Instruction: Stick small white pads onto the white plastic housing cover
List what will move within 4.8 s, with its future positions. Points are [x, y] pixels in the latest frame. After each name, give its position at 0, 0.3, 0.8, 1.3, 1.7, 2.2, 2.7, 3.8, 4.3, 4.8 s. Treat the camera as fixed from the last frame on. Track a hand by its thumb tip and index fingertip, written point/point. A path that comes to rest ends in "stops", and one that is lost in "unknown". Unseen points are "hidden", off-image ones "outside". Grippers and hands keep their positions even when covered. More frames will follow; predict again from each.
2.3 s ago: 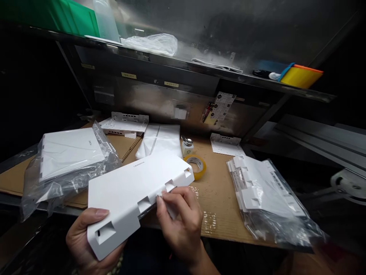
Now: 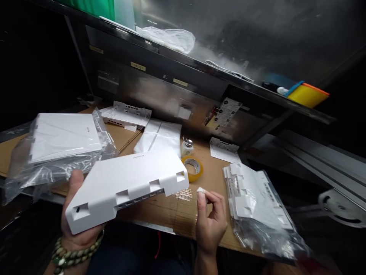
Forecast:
white plastic housing cover: hidden [141, 188] [153, 190] [156, 182] [157, 184] [164, 178] [156, 177] hidden hidden [153, 195]
small white pad: [201, 191] [202, 184] [206, 183] [224, 185] [210, 190] [178, 193] hidden [190, 184] [199, 166] [197, 164]
right hand: [201, 194]/[202, 193] [205, 185]/[199, 182] [209, 185]/[204, 183] [224, 192]/[224, 186] [208, 197]/[208, 188] [181, 200]/[178, 193] [147, 216]/[141, 212] [195, 189]/[192, 185] [202, 168]/[198, 165] [200, 170]/[200, 165]

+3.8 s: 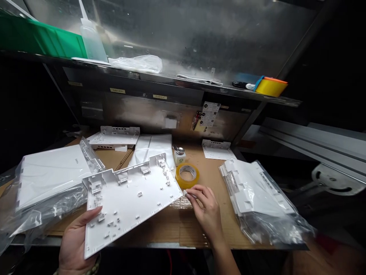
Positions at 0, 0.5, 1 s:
small white pad: [185, 192] [188, 174] [182, 173]
right hand: [191, 197]/[187, 194] [192, 175]/[188, 173] [187, 178]/[185, 173]

